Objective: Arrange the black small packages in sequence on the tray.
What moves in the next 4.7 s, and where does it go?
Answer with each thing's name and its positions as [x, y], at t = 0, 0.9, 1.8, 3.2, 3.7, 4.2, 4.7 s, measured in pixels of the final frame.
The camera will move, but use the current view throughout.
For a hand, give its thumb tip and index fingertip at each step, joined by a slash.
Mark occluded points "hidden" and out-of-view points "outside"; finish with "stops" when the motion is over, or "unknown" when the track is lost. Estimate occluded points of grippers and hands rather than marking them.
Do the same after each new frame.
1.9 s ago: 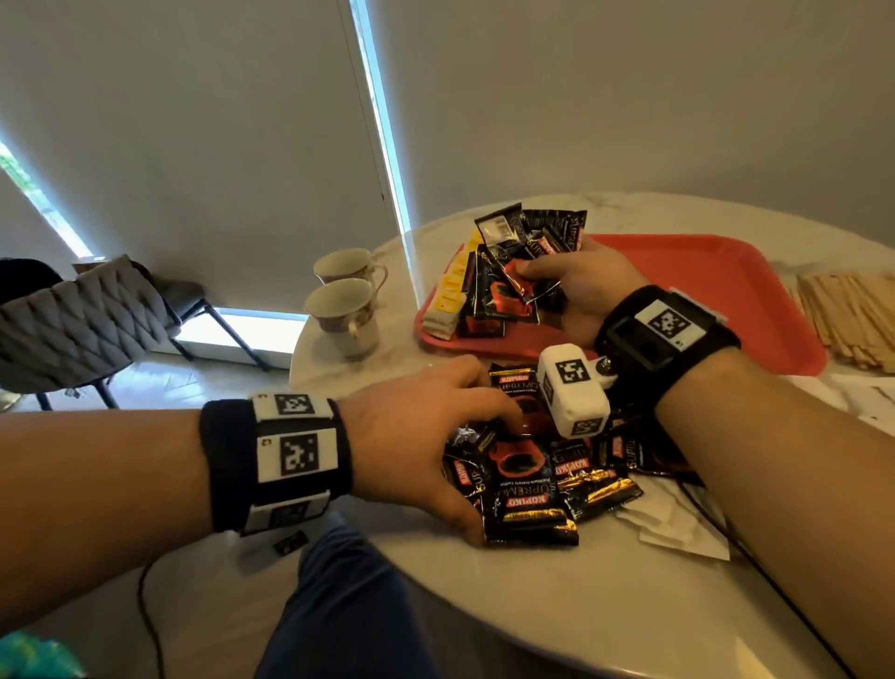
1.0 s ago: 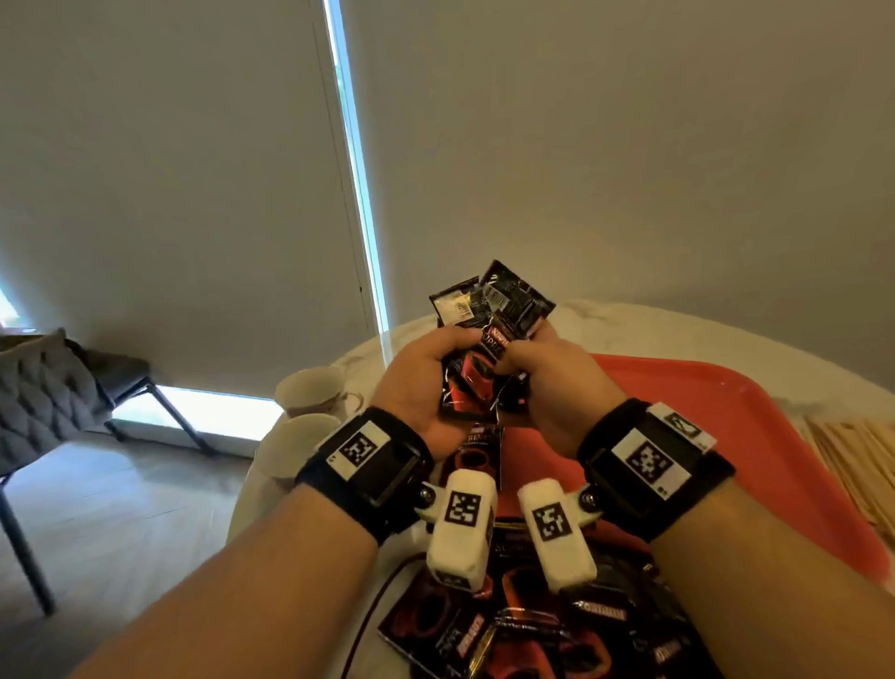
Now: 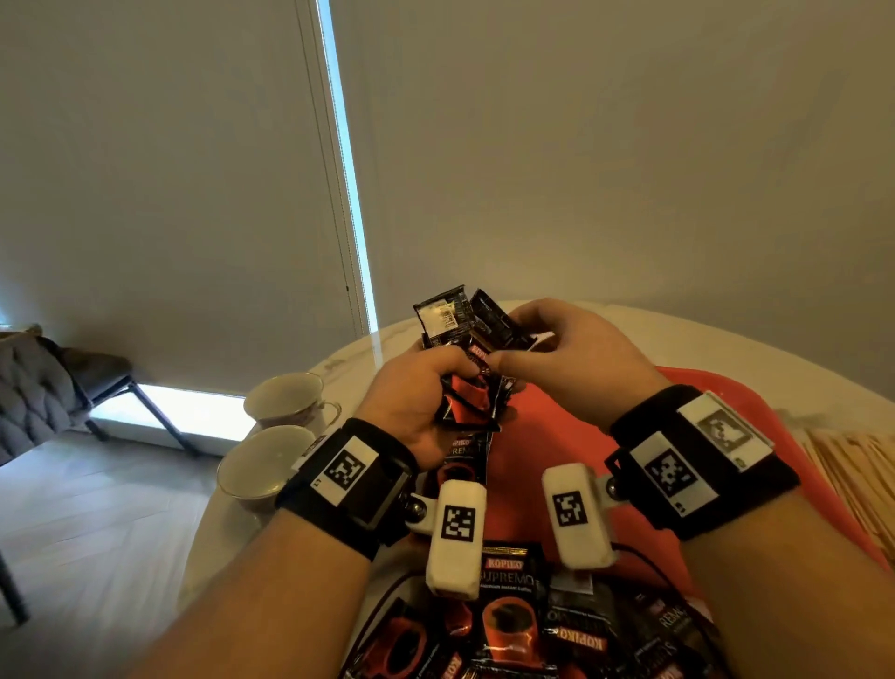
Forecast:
bunch of black coffee sachets: [467, 353] [456, 367] [459, 363] [396, 336] [393, 335] [400, 341] [413, 349]
black Kopiko coffee sachet: [496, 322] [550, 290] [513, 303] [489, 439] [456, 472] [454, 479] [454, 479]
left hand: [477, 374]/[480, 348] [464, 362]/[481, 349] [485, 368]/[486, 339] [422, 323]/[399, 316] [415, 322]/[392, 316] [422, 327]/[398, 321] [437, 335]/[415, 330]
right hand: [486, 351]/[499, 322] [559, 297]/[578, 275] [531, 306]/[555, 299] [511, 424]/[512, 416] [496, 459]/[491, 452] [498, 474]/[490, 485] [509, 405]/[501, 409]

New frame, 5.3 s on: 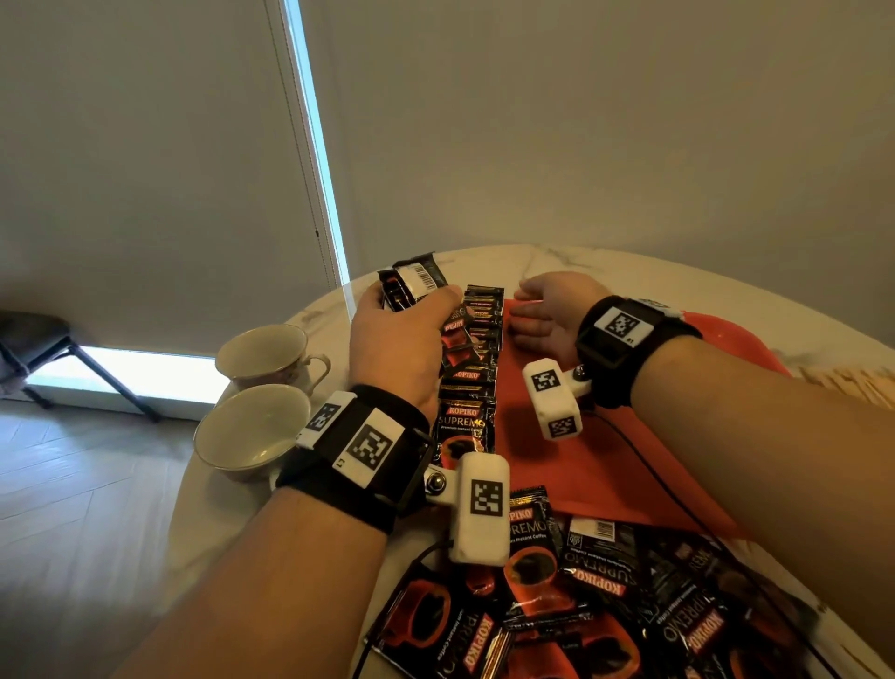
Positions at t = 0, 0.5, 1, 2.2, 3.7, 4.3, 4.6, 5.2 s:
bunch of black coffee sachets: [427, 300] [473, 332] [452, 332] [455, 317] [441, 329] [452, 329] [449, 328] [466, 333]
black Kopiko coffee sachet: hidden [483, 297] [491, 294] [506, 292] [522, 304] [525, 307] [520, 305] hidden
left hand: [458, 293]/[435, 283] [517, 318]/[500, 295] [452, 269]/[459, 293] [500, 313]/[474, 292] [459, 307]/[447, 303] [473, 308]/[457, 306] [471, 308]/[457, 306] [507, 327]/[491, 299]
right hand: [519, 286]/[509, 298] [500, 285]/[502, 281] [516, 305]/[514, 292] [539, 239]/[521, 275] [544, 303]/[540, 310] [544, 294]/[543, 301] [541, 291]/[537, 295] [482, 301]/[496, 307]

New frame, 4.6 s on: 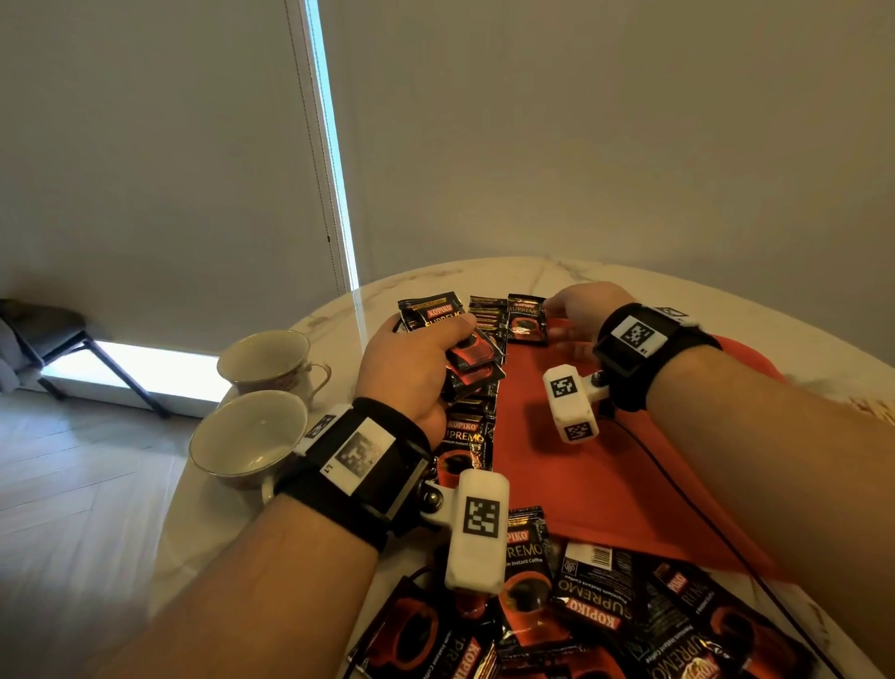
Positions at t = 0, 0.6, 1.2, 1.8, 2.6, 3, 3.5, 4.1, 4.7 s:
black Kopiko coffee sachet: hidden [487, 342] [529, 309] [576, 308] [523, 331] [522, 324] stops
black Kopiko coffee sachet: hidden hidden hidden [461, 356] [471, 349] [479, 354] [489, 348] [504, 308] [497, 303]
left hand: [474, 321]/[461, 318] [510, 342]/[494, 313] [502, 333]/[483, 310] [457, 332]/[465, 325] [468, 321]/[463, 322] [477, 328]/[464, 328] [490, 315]/[486, 315] [476, 315]/[472, 308] [469, 312]/[460, 298]
right hand: [547, 306]/[543, 309] [485, 315]/[498, 321] [536, 266]/[523, 282] [574, 325]/[577, 320] [542, 341]/[552, 341] [550, 330]/[549, 336] [504, 352]/[506, 333] [511, 318]/[513, 315] [512, 312]/[513, 306]

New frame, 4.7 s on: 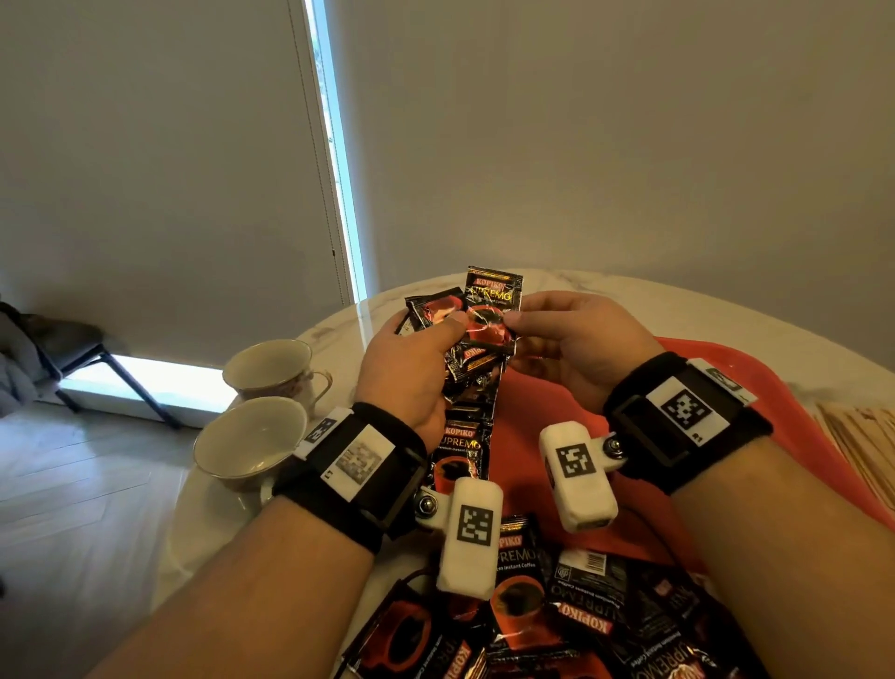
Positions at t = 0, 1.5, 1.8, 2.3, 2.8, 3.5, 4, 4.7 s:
black Kopiko coffee sachet: [491, 311] [505, 350] stops
black Kopiko coffee sachet: hidden [439, 336] [468, 337] [495, 335] [516, 321] [489, 300] [539, 339] [510, 362]
left hand: [465, 320]/[457, 308] [477, 327]/[460, 315] [473, 318]/[469, 315] [451, 313]/[459, 310] [491, 322]/[461, 313] [471, 323]/[456, 319] [452, 336]/[460, 325] [448, 337]/[448, 321]
right hand: [507, 321]/[508, 315] [538, 315]/[539, 329] [495, 348]/[511, 339] [517, 317]/[514, 294] [526, 278]/[525, 282] [509, 307]/[505, 297] [564, 349]/[566, 338] [544, 367]/[550, 370]

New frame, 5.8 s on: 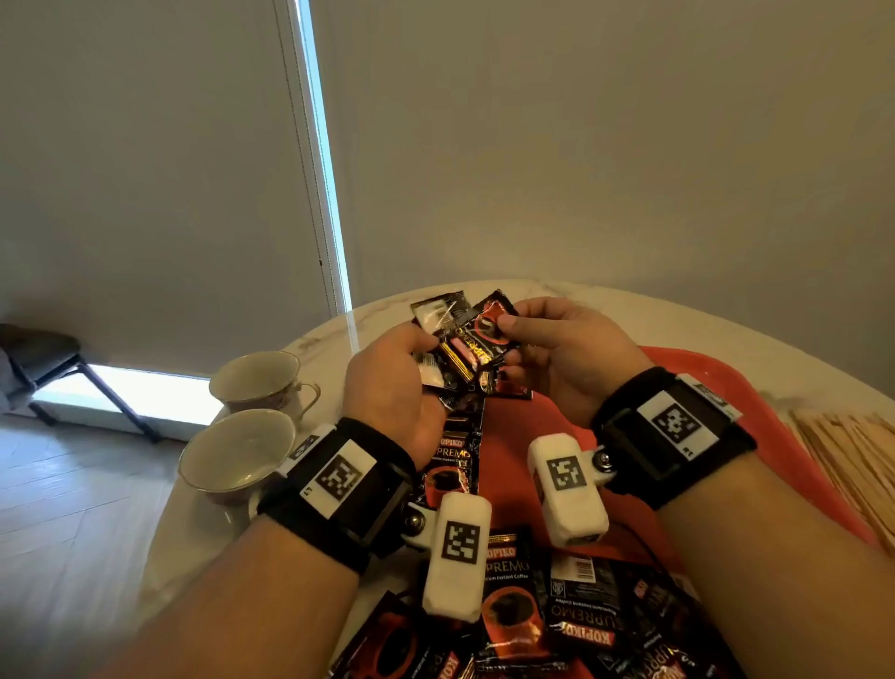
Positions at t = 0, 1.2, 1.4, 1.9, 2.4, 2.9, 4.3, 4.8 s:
bunch of black coffee sachets: [439, 336] [426, 328] [418, 327] [420, 334] [423, 335] [433, 344] [434, 337] [426, 337]
black Kopiko coffee sachet: [475, 340] [485, 337] [475, 333] [530, 375] [498, 383] stops
left hand: [442, 346]/[449, 333] [470, 353]/[457, 325] [457, 347]/[445, 324] [446, 344]/[435, 328] [452, 344]/[439, 328] [456, 354]/[448, 339] [488, 349]/[482, 338] [488, 351]/[477, 344]
right hand: [499, 323]/[506, 316] [507, 290]/[490, 314] [492, 334]/[489, 325] [556, 381]/[556, 384] [531, 382]/[536, 385] [537, 379]/[537, 380] [510, 341]/[493, 305] [513, 300]/[506, 310]

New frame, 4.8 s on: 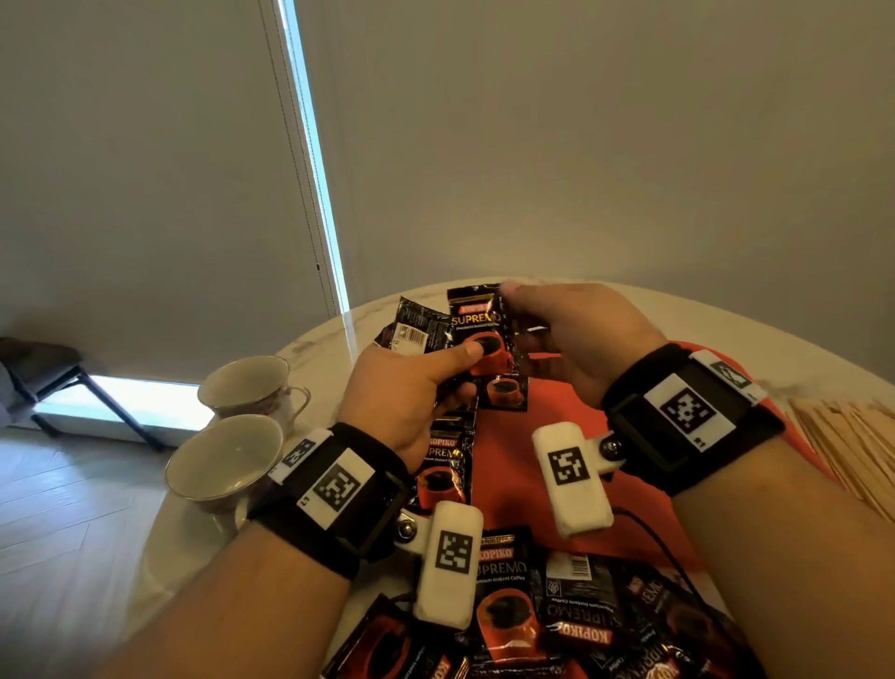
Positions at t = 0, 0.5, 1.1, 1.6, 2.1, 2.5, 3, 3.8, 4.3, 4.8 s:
bunch of black coffee sachets: [414, 337] [416, 348] [417, 341] [421, 331] [408, 332] [402, 327] [394, 330] [412, 334] [414, 337] [449, 351]
black Kopiko coffee sachet: [481, 329] [517, 382] [488, 396] [485, 398] [485, 398] [485, 398] [485, 398] [485, 398] [485, 398] hidden
black Kopiko coffee sachet: hidden hidden hidden hidden [472, 340] [472, 331] [467, 329] [503, 405] stops
left hand: [477, 349]/[466, 342] [413, 330]/[424, 333] [425, 332]/[420, 332] [442, 330]/[431, 329] [449, 376]/[458, 331] [459, 347]/[453, 333] [460, 344]/[454, 336] [432, 334]/[427, 330] [434, 333]/[422, 332] [455, 337]/[443, 332]
right hand: [501, 296]/[496, 307] [545, 387]/[548, 384] [522, 393]/[530, 397] [517, 333]/[518, 357] [489, 352]/[487, 348] [488, 319]/[485, 325] [488, 342]/[492, 327] [530, 402]/[534, 404] [531, 394]/[532, 402] [483, 350]/[484, 363]

